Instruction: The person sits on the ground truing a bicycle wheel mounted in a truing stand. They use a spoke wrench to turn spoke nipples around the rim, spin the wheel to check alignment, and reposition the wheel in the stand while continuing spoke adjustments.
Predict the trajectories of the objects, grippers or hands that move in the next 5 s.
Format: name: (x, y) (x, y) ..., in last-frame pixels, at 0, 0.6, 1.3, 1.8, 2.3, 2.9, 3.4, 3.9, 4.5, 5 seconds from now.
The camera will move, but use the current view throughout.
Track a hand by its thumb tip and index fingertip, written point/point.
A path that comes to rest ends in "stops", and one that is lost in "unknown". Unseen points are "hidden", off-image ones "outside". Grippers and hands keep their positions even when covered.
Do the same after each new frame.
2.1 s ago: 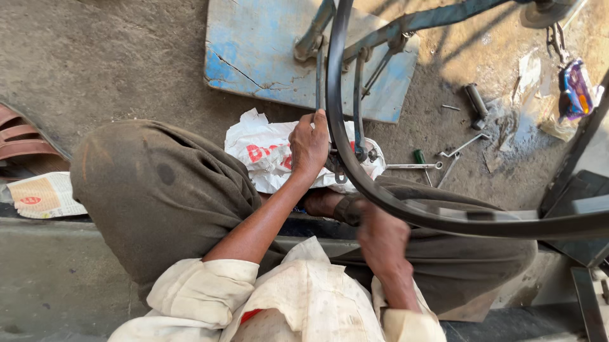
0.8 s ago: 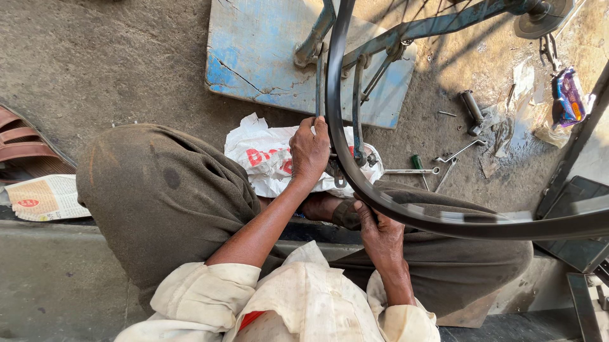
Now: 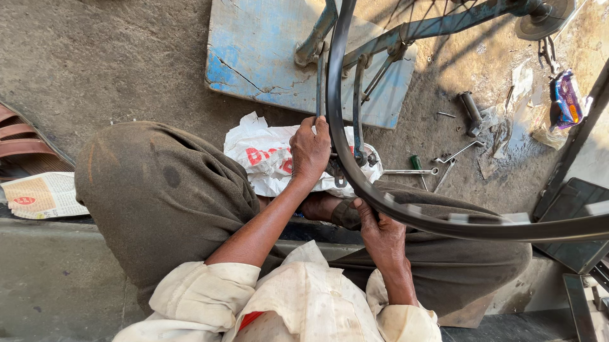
black spoked bicycle wheel: (457, 119) (457, 121) (453, 119) (440, 121) (451, 116) stops
right hand: (356, 203)/(355, 198) (358, 204)/(356, 198) (418, 205)/(425, 186) (569, 235)/(573, 210) (356, 212)/(354, 197) (353, 208)/(354, 196) (364, 204)/(367, 190) (378, 205)/(390, 183) (382, 204)/(387, 186) (365, 203)/(370, 187)

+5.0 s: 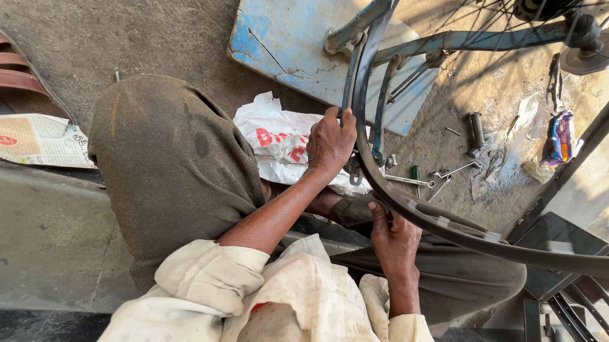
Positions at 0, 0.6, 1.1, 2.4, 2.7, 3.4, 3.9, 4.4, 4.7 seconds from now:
black spoked bicycle wheel: (476, 133) (477, 134) (475, 134) (470, 158) (470, 157) (471, 154) stops
left hand: (350, 110)/(345, 116) (350, 104)/(333, 108) (352, 114)/(332, 93) (338, 110)/(334, 117) (339, 110)/(334, 116) (340, 111)/(336, 119) (341, 112)/(330, 115) stops
right hand: (370, 204)/(378, 190) (375, 207)/(382, 193) (517, 234)/(522, 219) (368, 211)/(384, 189) (368, 206)/(389, 181) (367, 203)/(388, 178) stops

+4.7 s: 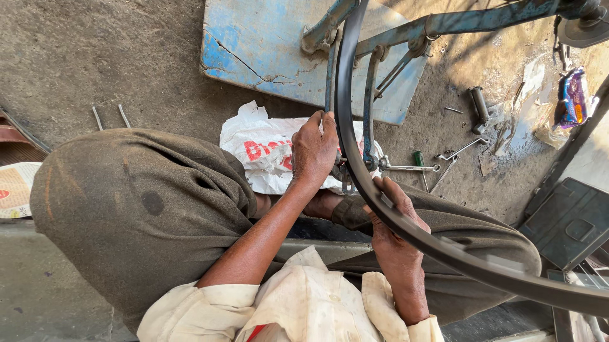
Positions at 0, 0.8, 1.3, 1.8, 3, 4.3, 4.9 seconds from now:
black spoked bicycle wheel: (466, 143) (466, 140) (467, 140) (466, 139) (472, 138) (492, 106) (481, 97)
left hand: (331, 113)/(320, 114) (332, 113)/(322, 115) (333, 113)/(322, 115) (332, 114)/(321, 115) (329, 109)/(328, 114) (326, 91)/(318, 112) (396, 101)/(376, 58)
right hand: (365, 206)/(384, 179) (366, 206)/(386, 178) (368, 206)/(386, 179) (369, 205)/(388, 178) (448, 250)/(479, 232) (372, 197)/(380, 180) (394, 200)/(393, 188)

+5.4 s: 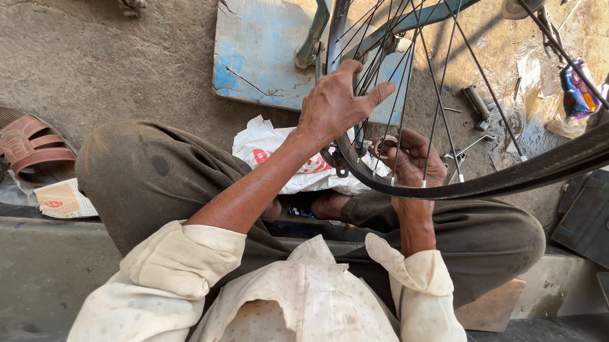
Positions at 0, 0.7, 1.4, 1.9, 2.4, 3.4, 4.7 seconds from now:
round metal spoke wrench: (386, 146) (385, 134) (363, 141) (362, 140) (360, 143) hidden (359, 139)
left hand: (390, 89)/(358, 72) (394, 108)/(368, 87) (374, 124)/(378, 118) (366, 135)/(369, 133) (365, 139)/(365, 131) (374, 140)/(361, 132) (376, 119)/(363, 113)
right hand: (393, 149)/(402, 131) (394, 139)/(401, 121) (368, 148)/(377, 131) (366, 150)/(372, 134) (366, 149)/(372, 135) (372, 153)/(373, 141) (364, 151)/(373, 132)

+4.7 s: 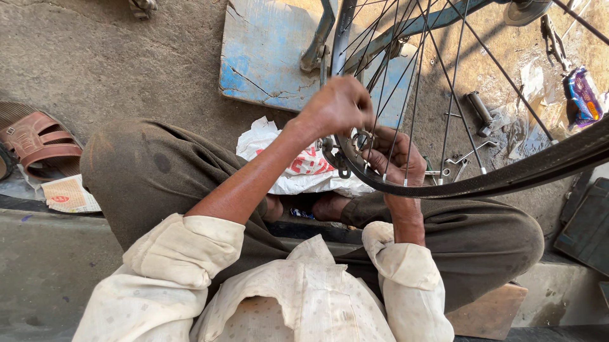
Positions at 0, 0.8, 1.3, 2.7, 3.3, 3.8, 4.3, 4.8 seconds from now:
round metal spoke wrench: (362, 141) (416, 151) (406, 153) (404, 154) (408, 155) (405, 155) (389, 146) (372, 131)
left hand: (379, 121)/(366, 116) (437, 113)/(389, 121) (407, 115)/(373, 117) (393, 74)/(372, 41) (394, 78)/(366, 56) (408, 88)/(379, 93) (376, 103)/(369, 72) (381, 112)/(369, 83)
right hand: (366, 153)/(375, 134) (426, 161)/(434, 146) (416, 162)/(423, 146) (416, 161)/(420, 146) (417, 164)/(422, 146) (416, 162)/(421, 145) (388, 155)/(399, 137) (373, 140)/(382, 124)

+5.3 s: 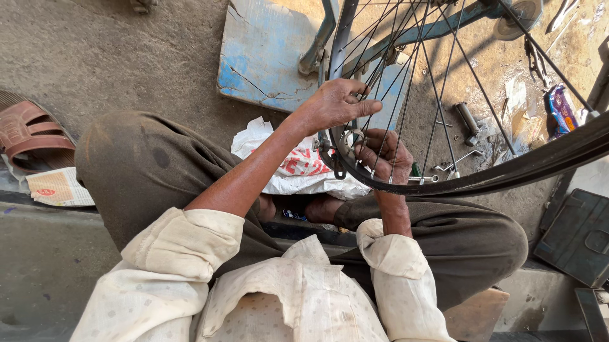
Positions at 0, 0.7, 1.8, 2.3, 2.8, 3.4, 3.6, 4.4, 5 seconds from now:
black spoked bicycle wheel: (452, 87) (488, 17) (431, 3) outside outside (346, 26) (307, 36) (385, 77) (238, 78)
round metal spoke wrench: (354, 140) (347, 138) hidden hidden hidden (432, 135) (439, 155) (389, 167) (384, 165)
left hand: (377, 106)/(361, 98) (349, 144)/(350, 133) (345, 149)/(339, 138) (346, 125)/(340, 123) (352, 127)/(334, 94) (345, 141)/(333, 122) (325, 139)/(312, 107) (391, 230)/(396, 157) (275, 199)/(275, 176)
right hand: (359, 148)/(365, 135) (354, 152)/(356, 138) (346, 154)/(348, 136) (338, 146)/(341, 132) (342, 140)/(342, 135) (448, 135)/(443, 125) (453, 137)/(448, 133) (396, 146)/(394, 139) (391, 143)/(390, 135)

